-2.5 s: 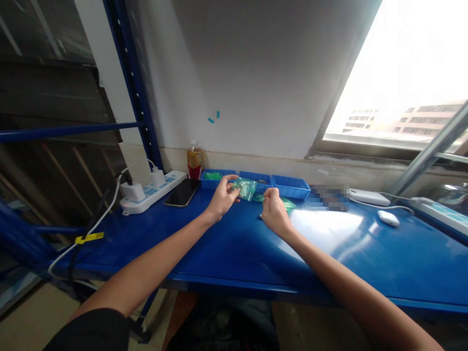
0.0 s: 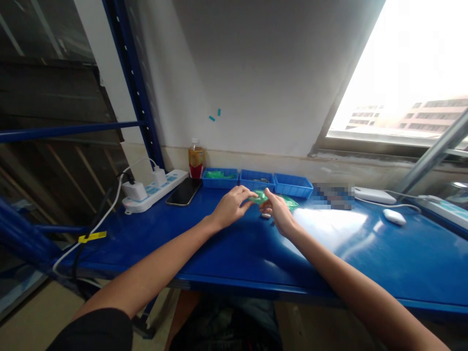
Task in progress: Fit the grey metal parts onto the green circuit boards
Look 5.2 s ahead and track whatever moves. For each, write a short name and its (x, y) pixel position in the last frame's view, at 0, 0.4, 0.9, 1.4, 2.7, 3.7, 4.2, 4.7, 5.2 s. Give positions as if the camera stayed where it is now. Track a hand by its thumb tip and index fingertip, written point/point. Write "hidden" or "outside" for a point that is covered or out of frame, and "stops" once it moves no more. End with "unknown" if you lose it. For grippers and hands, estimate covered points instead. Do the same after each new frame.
green circuit board: (259, 197) (246, 198) (257, 201) (254, 201) (248, 195) (248, 194) (229, 171) (231, 173) (226, 174)
left hand: (253, 203)/(258, 198) (245, 187)/(247, 200) (252, 205)/(258, 202) (255, 209)/(259, 201) (244, 187)/(246, 195) (247, 194)/(246, 197) (226, 173)/(224, 168) (234, 167)/(228, 161) (258, 207)/(260, 199)
right hand: (264, 190)/(259, 202) (258, 204)/(249, 198) (262, 196)/(261, 204) (260, 198)/(257, 202) (257, 203)/(249, 194) (259, 202)/(248, 196) (253, 206)/(248, 201) (269, 200)/(258, 191) (276, 196)/(270, 192)

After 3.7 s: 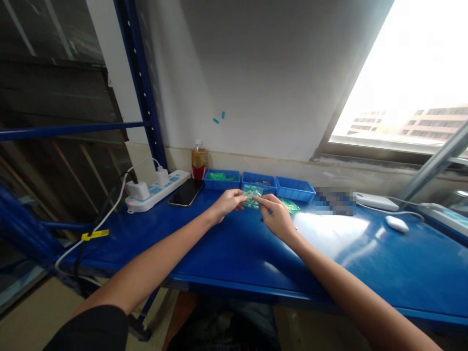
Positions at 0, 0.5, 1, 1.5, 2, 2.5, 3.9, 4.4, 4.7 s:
green circuit board: (251, 197) (232, 173) (234, 175) (229, 176) hidden hidden hidden hidden hidden
green circuit board: hidden hidden (267, 200) (267, 200) (265, 200) (252, 203) (257, 193) (262, 193) (260, 197)
left hand: (249, 196)/(248, 200) (229, 175)/(227, 170) (236, 170)/(231, 163) (260, 210)/(262, 201) (259, 204)/(258, 210) (255, 200)/(254, 196) (256, 197)/(258, 193) (260, 199)/(261, 202) (255, 193)/(255, 199)
right hand: (262, 205)/(250, 198) (255, 209)/(250, 204) (272, 203)/(261, 194) (278, 200)/(272, 195) (268, 199)/(266, 203) (260, 202)/(256, 203) (267, 201)/(258, 198) (264, 198)/(261, 202) (267, 205)/(256, 196)

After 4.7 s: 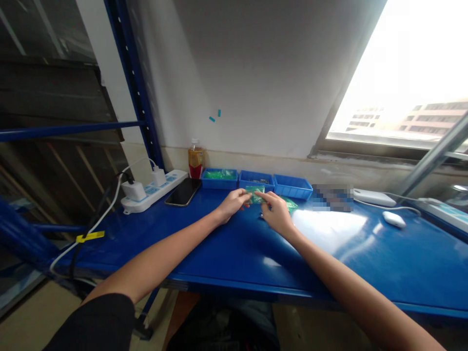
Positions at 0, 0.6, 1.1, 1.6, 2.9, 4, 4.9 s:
green circuit board: (255, 195) (259, 192) (252, 190) (262, 195) (249, 200) (233, 175) (228, 176)
left hand: (252, 192)/(252, 198) (256, 205)/(257, 202) (248, 192)/(250, 197) (254, 194)/(256, 199) (245, 192)/(247, 196) (228, 174)/(230, 173) (257, 217)/(257, 211)
right hand: (264, 203)/(253, 194) (261, 197)/(261, 201) (260, 199)/(256, 197) (262, 197)/(258, 201) (264, 208)/(254, 198) (260, 213)/(252, 210) (279, 203)/(283, 196)

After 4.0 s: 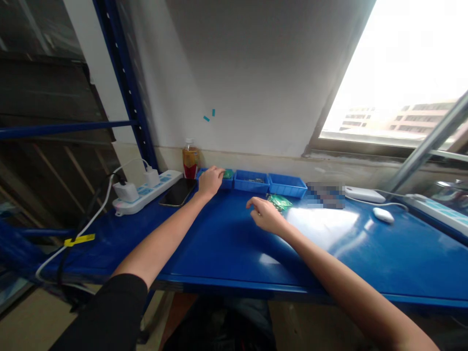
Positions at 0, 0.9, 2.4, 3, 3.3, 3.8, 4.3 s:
green circuit board: (279, 201) (276, 199) (243, 197) (248, 202) (253, 199) (230, 189) (238, 196)
left hand: (223, 174)/(225, 173) (252, 216)/(252, 210) (244, 196)/(240, 195) (244, 197)/(244, 197) (243, 193)/(243, 197) (228, 185)/(230, 188) (238, 193)/(238, 191)
right hand: (255, 212)/(246, 209) (273, 202)/(278, 194) (262, 205)/(257, 208) (257, 195)/(251, 203) (257, 197)/(255, 196) (232, 230)/(229, 227) (253, 194)/(249, 207)

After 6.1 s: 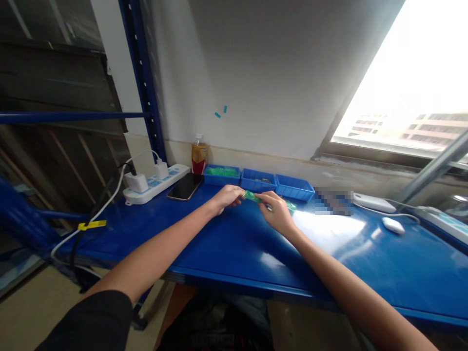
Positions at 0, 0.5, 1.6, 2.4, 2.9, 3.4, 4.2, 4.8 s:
green circuit board: (250, 196) (257, 190) (252, 193) (251, 195) (259, 198) (246, 206) (218, 171) (222, 170)
left hand: (246, 191)/(247, 195) (250, 188)/(250, 190) (250, 190)/(248, 190) (247, 184)/(251, 200) (257, 205)/(261, 198) (255, 193)/(251, 196) (213, 171)/(220, 168) (216, 169)/(221, 167)
right hand: (260, 203)/(253, 197) (263, 194)/(263, 199) (263, 204)/(257, 199) (259, 202)/(255, 199) (265, 192)/(259, 203) (255, 210)/(247, 205) (249, 218)/(243, 208) (253, 211)/(249, 204)

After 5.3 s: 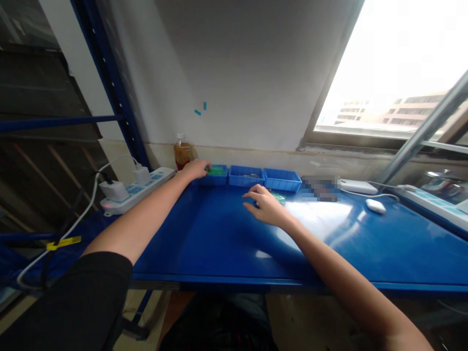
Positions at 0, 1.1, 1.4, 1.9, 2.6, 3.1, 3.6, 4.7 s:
green circuit board: (279, 200) (249, 204) (252, 205) (254, 207) (246, 208) (243, 211) (245, 215) (245, 215)
pile of small grey metal parts: hidden (252, 211) (268, 211) (268, 213) (251, 216) (250, 218) (264, 224) (264, 224)
left hand: (206, 174)/(210, 170) (244, 212)/(245, 200) (250, 194)/(250, 192) (255, 194)/(255, 198) (228, 201)/(232, 200) (230, 193)/(231, 196) (241, 194)/(242, 201) (241, 196)/(243, 199)
right hand: (246, 203)/(242, 197) (250, 200)/(249, 191) (264, 192)/(266, 186) (254, 194)/(253, 188) (240, 212)/(237, 203) (235, 215)/(230, 204) (242, 201)/(242, 198) (246, 198)/(244, 197)

